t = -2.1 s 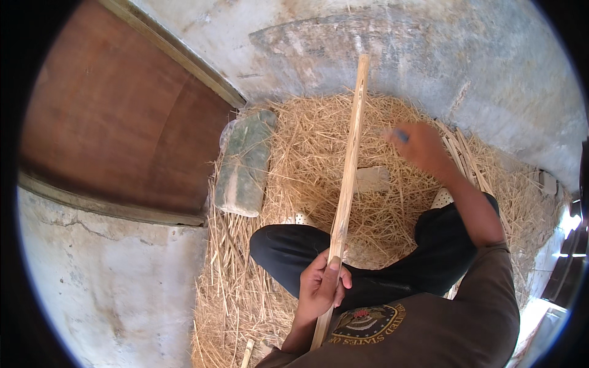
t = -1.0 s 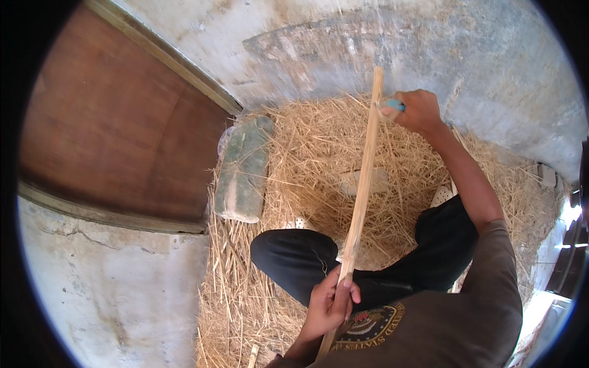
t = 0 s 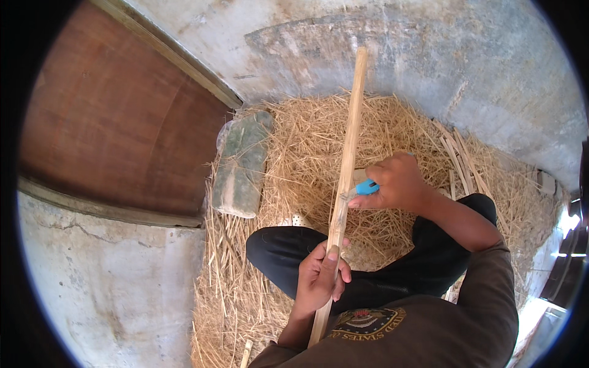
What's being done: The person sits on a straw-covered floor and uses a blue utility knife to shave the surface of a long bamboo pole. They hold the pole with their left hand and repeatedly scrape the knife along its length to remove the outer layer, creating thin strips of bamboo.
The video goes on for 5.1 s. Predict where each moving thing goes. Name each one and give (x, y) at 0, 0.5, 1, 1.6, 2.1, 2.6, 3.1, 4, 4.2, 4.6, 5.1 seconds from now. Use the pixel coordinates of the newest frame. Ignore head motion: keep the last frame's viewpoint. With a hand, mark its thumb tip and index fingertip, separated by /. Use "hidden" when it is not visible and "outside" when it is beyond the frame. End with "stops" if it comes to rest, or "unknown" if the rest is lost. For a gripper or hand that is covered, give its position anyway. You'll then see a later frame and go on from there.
long split bamboo pole: (342, 198) (360, 211) (336, 208) (342, 203) (346, 204) (345, 208) (356, 212) (352, 194) (352, 196) (353, 201) (353, 204)
blue utility knife: (366, 188) (395, 114) (375, 170) (356, 220) (359, 224) (367, 184) (384, 138) (373, 206) (373, 207) (369, 207) (370, 217)
left hand: (330, 251)/(344, 241) (342, 269)/(356, 260) (323, 262)/(340, 256) (326, 256)/(344, 256) (330, 255)/(341, 256) (327, 259)/(344, 260) (336, 271)/(354, 276) (333, 253)/(352, 253) (335, 256)/(353, 256) (338, 257)/(353, 257) (336, 269)/(351, 268)
right hand: (351, 211)/(383, 189) (379, 118)/(405, 125) (363, 177)/(386, 171) (346, 233)/(374, 211) (348, 245)/(378, 222) (351, 212)/(383, 194) (372, 138)/(397, 137) (359, 232)/(388, 208) (359, 219)/(391, 199) (356, 229)/(386, 203) (357, 224)/(381, 202)

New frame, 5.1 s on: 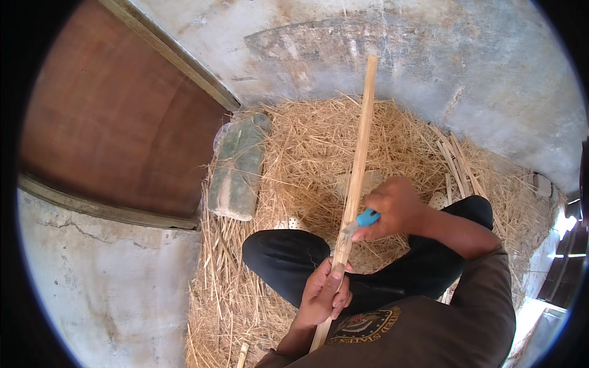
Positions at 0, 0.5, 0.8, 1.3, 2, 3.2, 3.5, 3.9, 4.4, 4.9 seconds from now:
long split bamboo pole: (352, 204) (386, 222) (344, 209) (352, 200) (361, 217) (354, 217) (379, 224) (347, 197) (347, 205) (344, 210)
blue utility knife: (368, 218) (436, 88) (420, 142) (380, 185) (395, 142) (397, 120) (437, 80) (367, 204) (365, 200) (366, 192)
left hand: (335, 269)/(350, 269) (354, 296)/(365, 294) (333, 262)/(348, 262) (345, 263)/(353, 262) (348, 274)/(353, 270) (345, 279)/(349, 274) (349, 300)/(354, 291) (333, 261)/(345, 261) (341, 269)/(346, 267) (340, 276)/(343, 271)
right hand: (356, 225)/(379, 203) (417, 81)/(433, 105) (404, 145)/(424, 151) (365, 201)/(395, 189) (373, 163)/(397, 161) (377, 133)/(403, 134) (420, 75)/(437, 98) (356, 221)/(385, 204) (355, 207)/(382, 193) (354, 214)/(383, 191)

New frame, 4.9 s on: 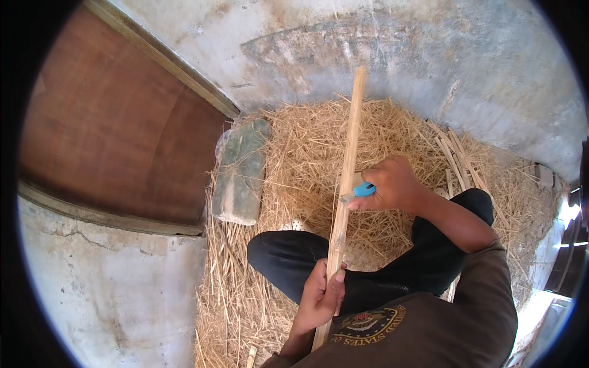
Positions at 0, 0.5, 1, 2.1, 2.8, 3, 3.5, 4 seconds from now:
long split bamboo pole: (342, 209) (352, 210) (361, 210) (340, 218) (343, 197) (343, 197) (346, 206) (388, 228)
blue utility knife: (364, 190) (368, 155) (405, 81) (418, 94) (363, 194) (368, 173) (364, 184) hidden
right hand: (352, 212)/(380, 189) (354, 167)/(383, 154) (386, 85)/(409, 95) (406, 90)/(427, 111) (349, 219)/(376, 196) (351, 200)/(380, 183) (352, 185)/(378, 173) (417, 70)/(432, 94)

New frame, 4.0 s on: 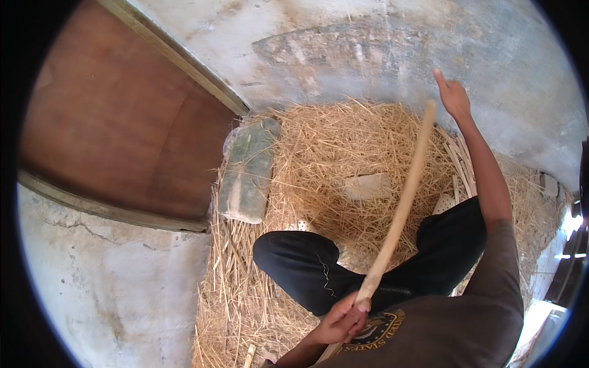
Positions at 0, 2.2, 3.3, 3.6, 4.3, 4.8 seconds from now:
long split bamboo pole: (395, 233) (348, 207) (348, 211) (356, 213) (352, 220) (349, 209)
blue utility knife: hidden (367, 220) (372, 182) (375, 174) (370, 190) (365, 204)
left hand: (360, 300)/(367, 304) (345, 269)/(338, 248) (343, 271)/(338, 248) (350, 279)/(347, 258) (340, 289)/(342, 269) (343, 273)/(343, 254)
right hand: (429, 76)/(443, 101) (357, 238)/(389, 216) (357, 194)/(385, 183) (364, 177)/(387, 169) (426, 85)/(439, 105) (355, 221)/(385, 202)

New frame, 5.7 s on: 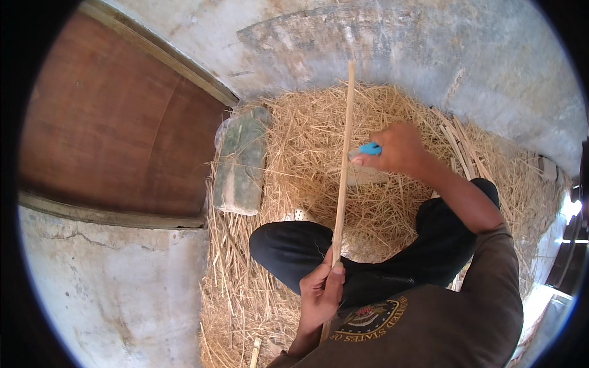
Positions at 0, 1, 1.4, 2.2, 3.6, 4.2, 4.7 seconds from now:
long split bamboo pole: (341, 201) (362, 211) (324, 215) (343, 205) (307, 226) (341, 202) (340, 201)
blue utility knife: (370, 149) (402, 81) (437, 82) (370, 146) (417, 96) (362, 193) (359, 190)
left hand: (337, 269)/(335, 248) (349, 287)/(347, 264) (322, 275)/(324, 255) (342, 267)/(335, 243) (310, 272)/(310, 256) (335, 256)/(341, 238) (333, 254)/(339, 234)
right hand: (349, 180)/(377, 163) (381, 91)/(406, 95) (420, 76)/(440, 97) (351, 173)/(383, 166) (398, 94)/(421, 116) (352, 215)/(381, 189) (348, 211)/(379, 192)

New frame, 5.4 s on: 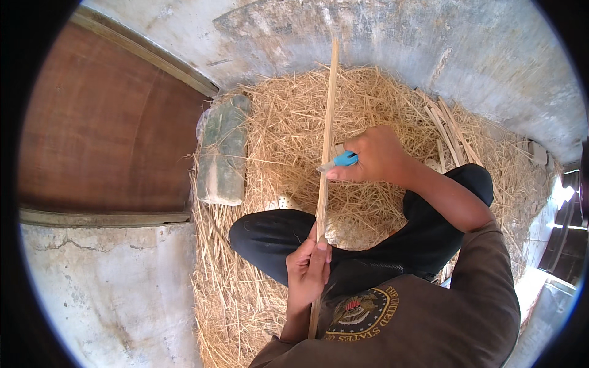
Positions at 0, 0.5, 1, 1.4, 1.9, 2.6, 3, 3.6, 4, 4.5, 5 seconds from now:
long split bamboo pole: (323, 189) (331, 190) (327, 202) (331, 204) (322, 194) (325, 195) (325, 201) (322, 192) (330, 200) (338, 205) (319, 199)
blue utility knife: (345, 159) (351, 160) (345, 171) (351, 173) (348, 154) (348, 161) (357, 107) (343, 182) (356, 114) (402, 74) (342, 156)
left hand: (322, 244)/(324, 221) (331, 251)/(326, 227) (328, 265)/(324, 242) (329, 263)/(327, 240) (322, 257)/(322, 233) (325, 259)/(323, 235) (326, 259)/(325, 235) (317, 252)/(322, 229) (323, 255)/(327, 233) (332, 273)/(334, 251) (319, 262)/(318, 242)
right hand: (331, 179)/(365, 161) (337, 183)/(367, 162) (335, 180)/(362, 168) (337, 199)/(367, 179) (336, 177)/(366, 153) (334, 183)/(366, 163) (343, 115)/(374, 109) (334, 206)/(364, 179) (336, 139)/(367, 128) (379, 71)/(400, 93) (328, 172)/(360, 151)

